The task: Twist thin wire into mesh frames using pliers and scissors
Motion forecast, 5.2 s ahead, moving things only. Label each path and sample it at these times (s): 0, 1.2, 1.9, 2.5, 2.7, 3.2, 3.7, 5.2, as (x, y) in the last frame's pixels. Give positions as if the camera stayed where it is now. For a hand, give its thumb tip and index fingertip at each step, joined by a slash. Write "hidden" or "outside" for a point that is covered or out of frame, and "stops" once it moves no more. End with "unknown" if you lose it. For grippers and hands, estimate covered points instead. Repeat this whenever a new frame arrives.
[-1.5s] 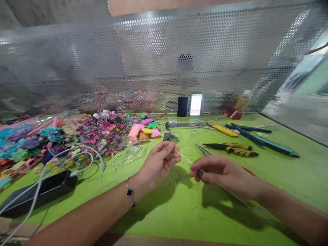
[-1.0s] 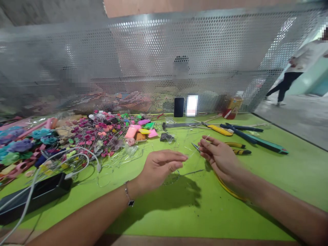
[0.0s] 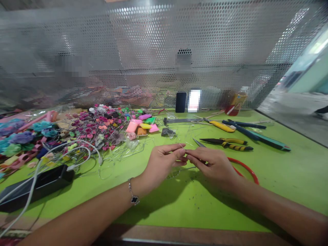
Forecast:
thin silver wire strand: (186, 154) (186, 150) (187, 145) (213, 144) (210, 143) (209, 137) (208, 133) (203, 152)
small wire mesh frame: (174, 172) (174, 172) (174, 172) (174, 172) (173, 169) (172, 167) (169, 160) (173, 151)
left hand: (189, 150)/(187, 147) (173, 136)/(171, 137) (172, 133)/(170, 135) (184, 166)/(173, 155) (175, 180)/(171, 164) (172, 172)/(178, 148) (176, 157)/(175, 137) (175, 145)/(172, 140)
right hand: (187, 157)/(180, 156) (193, 152)/(195, 162) (194, 151)/(190, 152) (206, 147)/(204, 139) (205, 142)/(201, 137) (207, 136)/(203, 134) (210, 132)/(206, 132) (200, 160)/(196, 157)

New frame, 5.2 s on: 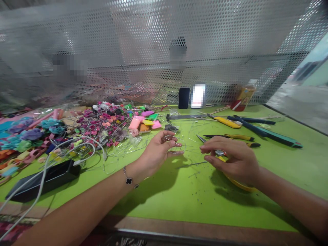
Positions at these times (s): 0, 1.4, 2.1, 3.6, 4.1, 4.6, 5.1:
thin silver wire strand: (206, 148) (205, 142) (193, 149) (192, 165) (191, 167) (190, 166) (194, 164)
small wire mesh frame: (175, 147) (176, 148) (182, 153) (182, 166) (182, 170) (181, 170) (174, 151)
left hand: (177, 142)/(174, 136) (181, 143)/(174, 140) (190, 146)/(180, 144) (190, 165)/(182, 159) (197, 170)/(189, 169) (195, 169)/(189, 174) (183, 147)/(180, 151)
right hand: (203, 156)/(198, 153) (207, 141)/(202, 142) (191, 158)/(185, 144) (196, 165)/(188, 160) (196, 169)/(190, 166) (196, 163)/(189, 158) (194, 164)/(195, 168)

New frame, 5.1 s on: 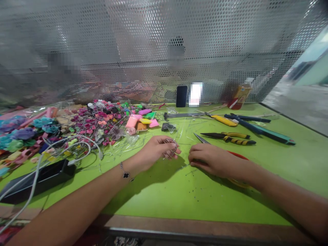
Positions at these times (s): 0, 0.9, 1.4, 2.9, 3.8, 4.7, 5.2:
thin silver wire strand: (191, 163) (202, 143) (198, 143) (194, 146) (196, 147) (200, 141) (204, 140)
small wire mesh frame: (171, 150) (176, 157) (176, 158) (175, 162) (179, 160) (180, 165) (182, 166)
left hand: (180, 146)/(177, 149) (184, 155)/(186, 152) (186, 157)/(184, 161) (185, 157)/(183, 159) (185, 162)/(183, 167) (190, 162)/(185, 164) (194, 163)/(191, 168)
right hand: (191, 162)/(192, 166) (204, 139)/(199, 142) (202, 141)/(199, 145) (205, 144)/(196, 148) (195, 148)/(195, 150) (194, 145)/(187, 142) (187, 155)/(181, 148)

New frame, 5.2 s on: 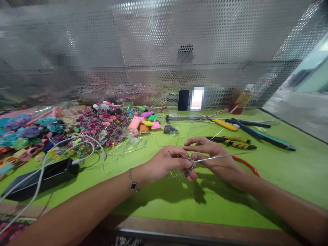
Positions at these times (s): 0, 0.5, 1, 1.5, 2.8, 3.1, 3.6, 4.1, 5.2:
thin silver wire strand: (206, 143) (192, 153) (189, 151) (187, 151) (195, 167) (194, 166) (193, 162) (188, 153) hidden
small wire mesh frame: (184, 168) (187, 156) (182, 151) (179, 149) (185, 163) (182, 161) (177, 152) (183, 149) (184, 141)
left hand: (197, 165)/(193, 170) (195, 156)/(191, 161) (185, 149)/(184, 158) (181, 148)/(181, 156) (193, 157)/(187, 161) (192, 155)/(186, 159) (184, 147)/(181, 152) (180, 149)/(180, 153) (181, 146)/(186, 144)
right hand: (189, 157)/(183, 150) (188, 151)/(188, 154) (187, 152)/(184, 154) (187, 153)/(179, 150) (193, 150)/(185, 145) (193, 153)/(186, 142) (219, 123)/(220, 114) (198, 146)/(190, 144) (187, 148)/(181, 130)

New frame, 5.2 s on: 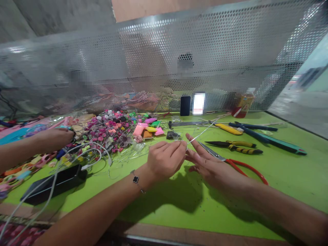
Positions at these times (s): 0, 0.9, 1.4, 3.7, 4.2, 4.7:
small wire mesh frame: (187, 146) (188, 154) (187, 157) hidden hidden (179, 154)
left hand: (184, 151)/(189, 149) (193, 152)/(192, 153) (193, 153)/(192, 158) unknown
right hand: (190, 153)/(183, 135) (194, 155)/(195, 156) (195, 156)/(200, 157) unknown

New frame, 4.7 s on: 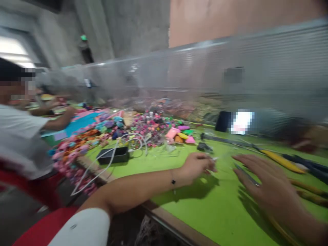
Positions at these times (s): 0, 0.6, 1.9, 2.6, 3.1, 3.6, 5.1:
thin silver wire strand: hidden (232, 160) (230, 171) (230, 166) (229, 165) (232, 169) hidden
small wire mesh frame: (212, 165) (211, 163) (221, 172) (222, 168) (219, 164) (220, 168) (235, 173)
left hand: (219, 164)/(216, 165) (222, 159)/(216, 160) (221, 175)/(221, 181) (223, 170)/(222, 177) (223, 168)/(222, 175) (223, 170)/(222, 177) (230, 174)/(229, 172)

